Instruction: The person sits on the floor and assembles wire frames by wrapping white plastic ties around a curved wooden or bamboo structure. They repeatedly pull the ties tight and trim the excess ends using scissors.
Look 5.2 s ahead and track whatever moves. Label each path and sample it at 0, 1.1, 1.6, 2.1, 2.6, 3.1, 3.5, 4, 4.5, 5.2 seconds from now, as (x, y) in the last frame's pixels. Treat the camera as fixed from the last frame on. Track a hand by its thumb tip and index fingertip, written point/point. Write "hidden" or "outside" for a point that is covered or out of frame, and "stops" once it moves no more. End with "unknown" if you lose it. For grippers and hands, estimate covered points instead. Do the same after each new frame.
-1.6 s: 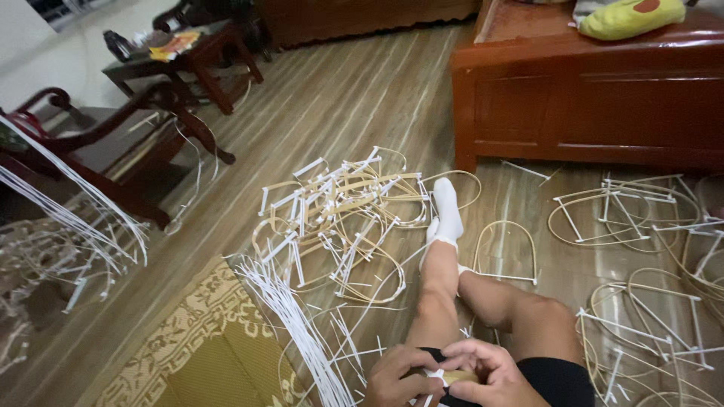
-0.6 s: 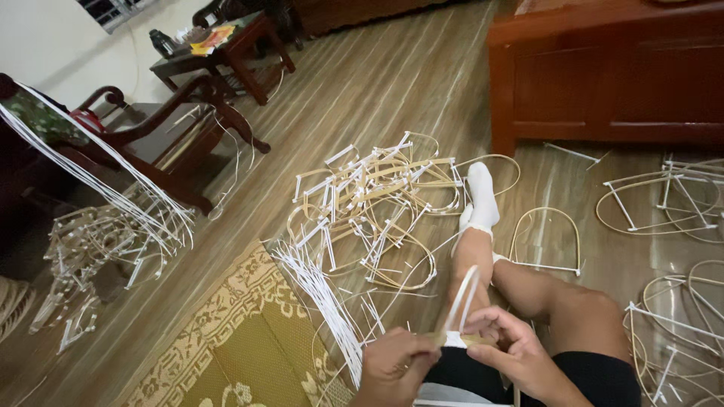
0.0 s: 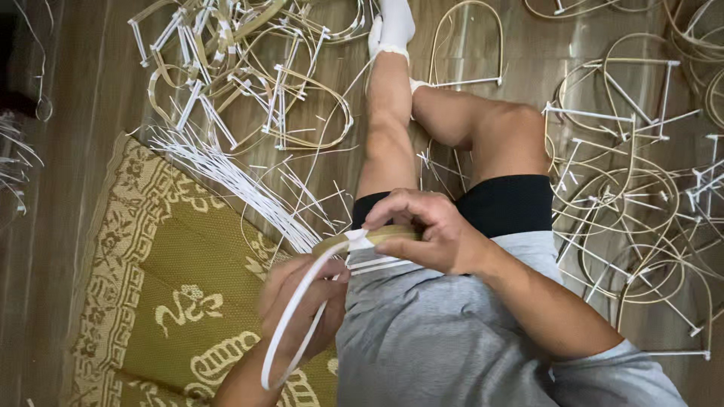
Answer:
curved bamboo frame with white crossbars: (364, 240) (334, 263) (330, 264) (328, 266) (327, 265) (332, 269) (334, 265) (335, 269) (332, 272) (341, 295)
white plastic tie strip: (292, 311) (258, 327) (262, 329) (275, 334) (267, 328) (307, 330) (294, 341) (316, 345) (304, 350) (323, 232)
left hand: (345, 267)/(343, 277) (323, 283)/(319, 283) (324, 293)/(318, 293) (323, 305)/(315, 304) (320, 310)/(317, 300) (322, 307)/(315, 302) (325, 311)/(321, 308) (330, 320)/(321, 313) (322, 302)/(322, 295) (254, 218)/(261, 202)
right hand: (382, 247)/(374, 224) (342, 278)/(327, 263) (336, 284)/(324, 270) (341, 287)/(331, 270) (340, 291)/(328, 274) (342, 294)/(331, 275) (342, 300)/(327, 284) (346, 301)/(337, 282) (351, 303)/(341, 286) (386, 296)/(372, 289)

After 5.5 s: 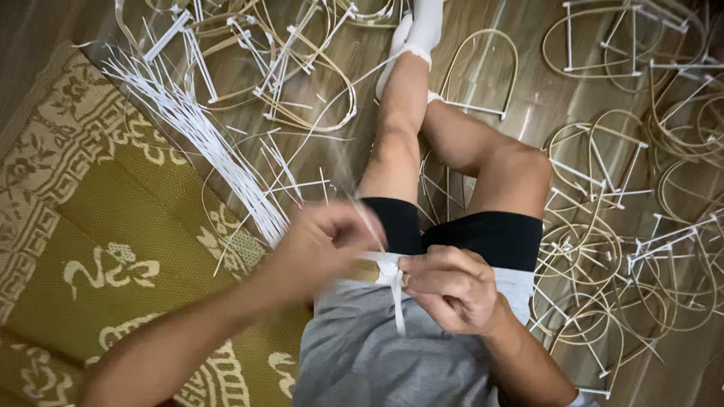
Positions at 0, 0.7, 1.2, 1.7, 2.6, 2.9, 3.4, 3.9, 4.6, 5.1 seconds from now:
curved bamboo frame with white crossbars: (373, 270) (378, 274) (431, 280) (423, 234) (442, 228) (437, 218) (329, 250) (357, 295) (359, 296) (361, 302)
white plastic tie strip: (379, 240) (384, 195) (351, 364) (371, 337) (394, 330) (395, 329) (440, 269) (454, 312) (391, 286) (369, 307)
left hand: (365, 220)/(367, 214) (392, 246)/(391, 253) (402, 316)/(402, 301) (404, 269)/(406, 254) (416, 248)/(419, 215) (407, 220)/(402, 209) (377, 223)/(383, 218) (420, 275)/(421, 289) (373, 303)/(386, 295) (315, 329)/(317, 330)
right hand: (406, 280)/(413, 273) (416, 285)/(413, 284) (453, 289)/(460, 223) (443, 236)/(438, 198) (418, 250)/(411, 250) (408, 280)/(405, 281) (452, 224)/(439, 203) (429, 268)/(417, 259) (429, 273)/(416, 266) (421, 276)/(408, 267)

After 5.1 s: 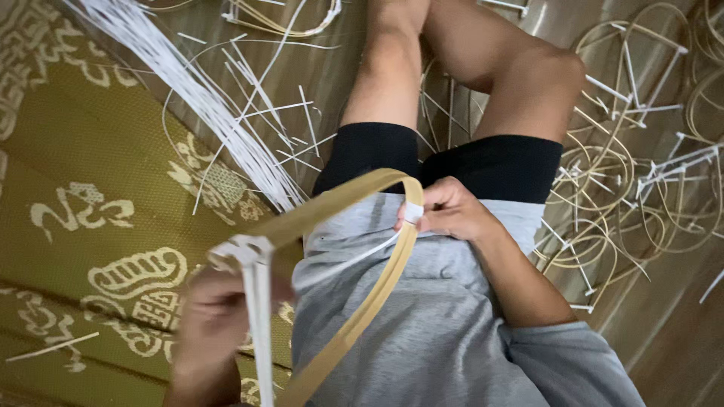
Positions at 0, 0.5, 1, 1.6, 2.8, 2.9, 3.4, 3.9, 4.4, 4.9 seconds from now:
curved bamboo frame with white crossbars: (337, 254) (314, 268) (309, 278) (306, 280) (299, 265) (307, 277) (314, 273) (317, 275) (332, 288) (304, 285)
white plastic tie strip: (345, 266) (390, 241) (392, 244) (393, 240) (396, 214) (397, 225) (396, 235) (391, 230) (392, 232) (370, 239)
left hand: (280, 294)/(283, 295) (393, 272)/(386, 268) (396, 264)/(393, 258) (396, 259)/(396, 251) (395, 243)/(394, 241) (398, 237)/(393, 231) (359, 198)/(351, 188) (377, 217)/(381, 213) (367, 210)/(361, 199) (350, 218)/(358, 211)
right hand: (406, 224)/(391, 214) (404, 236)/(389, 224) (408, 241)/(391, 227) (407, 242)/(390, 228) (400, 234)/(387, 222) (402, 234)/(390, 223) (403, 235)/(388, 223) (400, 239)/(384, 228) (395, 242)/(379, 231) (386, 253)/(368, 243)

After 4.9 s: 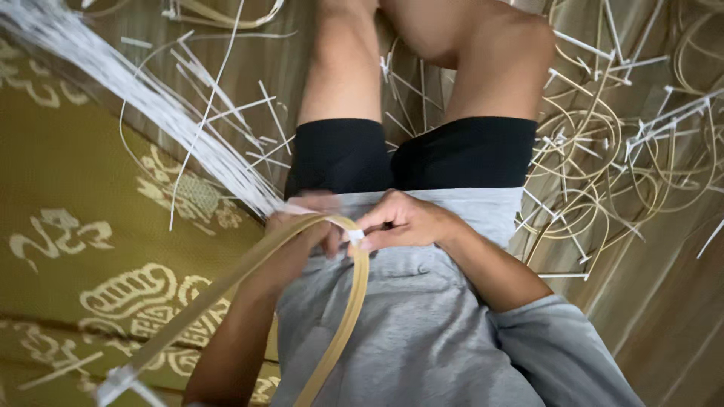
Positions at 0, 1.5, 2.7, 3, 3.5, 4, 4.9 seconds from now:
curved bamboo frame with white crossbars: (283, 288) (377, 158) (376, 157) (373, 163) (349, 165) (329, 159) (331, 166)
white plastic tie strip: (348, 235) (395, 234) (382, 238) (405, 239) (401, 245) (386, 247) (371, 250)
black scissors: hidden hidden (462, 243) (462, 235) (545, 225) (452, 254) (492, 256)
left hand: (325, 216)/(334, 206) (392, 238)/(396, 214) (404, 226)/(404, 213) (422, 213)/(420, 194) (426, 208)/(423, 202) (415, 207)/(413, 200) (406, 205)/(402, 202)
right hand: (366, 248)/(347, 239) (445, 192)/(455, 190) (465, 244)/(473, 237) (453, 243)/(465, 238) (525, 229)/(535, 234) (435, 271)/(456, 277) (479, 247)/(477, 240)

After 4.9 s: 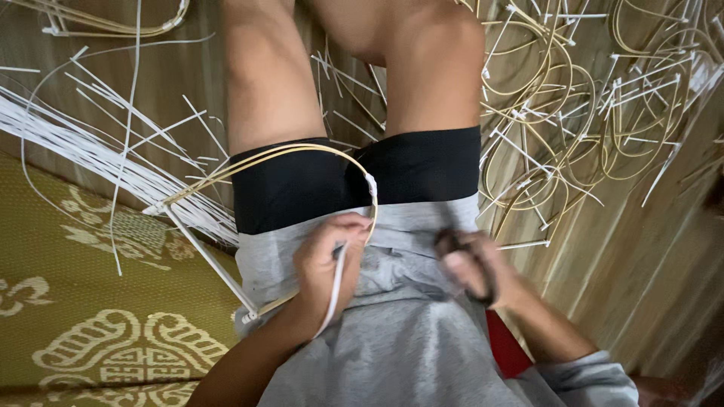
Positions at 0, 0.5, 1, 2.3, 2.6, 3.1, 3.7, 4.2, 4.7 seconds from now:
curved bamboo frame with white crossbars: (271, 203) (281, 204) (281, 214) (260, 197) (226, 187) (336, 223) (352, 250) (347, 237) (360, 231)
white plastic tie strip: (335, 288) (293, 288) (325, 306) (394, 225) (293, 283) (325, 292) (362, 303) (371, 287) (371, 300)
black scissors: (464, 262) (479, 247) (501, 225) hidden hidden hidden hidden hidden hidden
left hand: (364, 229)/(360, 228) (347, 237)/(342, 235) (379, 268)/(374, 262) (297, 279)/(297, 262) (157, 329)/(199, 319) (305, 269)/(320, 282) (319, 310)/(332, 321) (348, 300)/(344, 302) (362, 296)/(353, 300)
right hand: (450, 255)/(448, 243) (477, 192)/(476, 181) (400, 259)/(394, 234) (402, 247)/(384, 224) (314, 296)/(293, 270) (322, 295)/(312, 279) (354, 297)/(348, 295) (390, 295)/(385, 305) (388, 317)/(371, 304)

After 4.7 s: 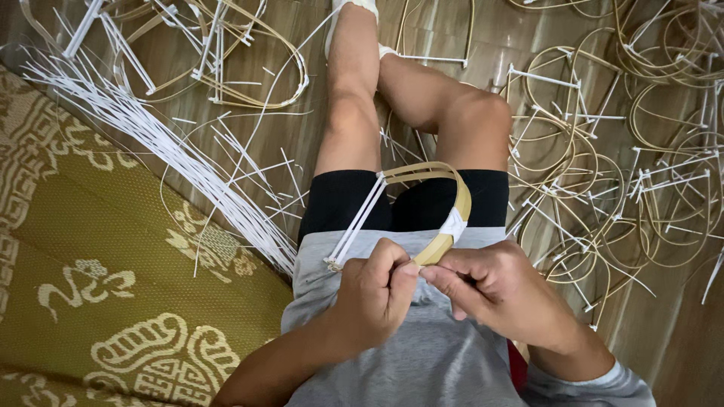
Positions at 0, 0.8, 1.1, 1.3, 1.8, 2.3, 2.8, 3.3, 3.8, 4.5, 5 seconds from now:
curved bamboo frame with white crossbars: (416, 217) (415, 212) (463, 254) (456, 254) (462, 246) (456, 233) (422, 205) (415, 186) (411, 204) (418, 194) (452, 251)
white plastic tie strip: (419, 268) (406, 261) (412, 254) (395, 246) (419, 249) (400, 230) (391, 208) (392, 333) (403, 250) (402, 244) (376, 236)
left hand: (412, 265)/(405, 269) (384, 252)/(386, 269) (411, 276)/(406, 296) (403, 272)/(397, 295) (423, 278)/(423, 289) (405, 254)/(418, 267) (441, 279)/(449, 275) (380, 216)/(380, 230) (393, 239)/(382, 251) (382, 234)/(378, 249) (401, 280)/(406, 294)
right hand: (431, 278)/(418, 272) (431, 263)/(423, 266) (410, 229)/(401, 234) (393, 215)/(384, 219) (422, 223)/(412, 232) (400, 217)/(388, 212) (438, 278)/(429, 249) (425, 331)/(409, 305) (422, 269)/(412, 260) (421, 260)/(416, 261) (371, 214)/(369, 205)

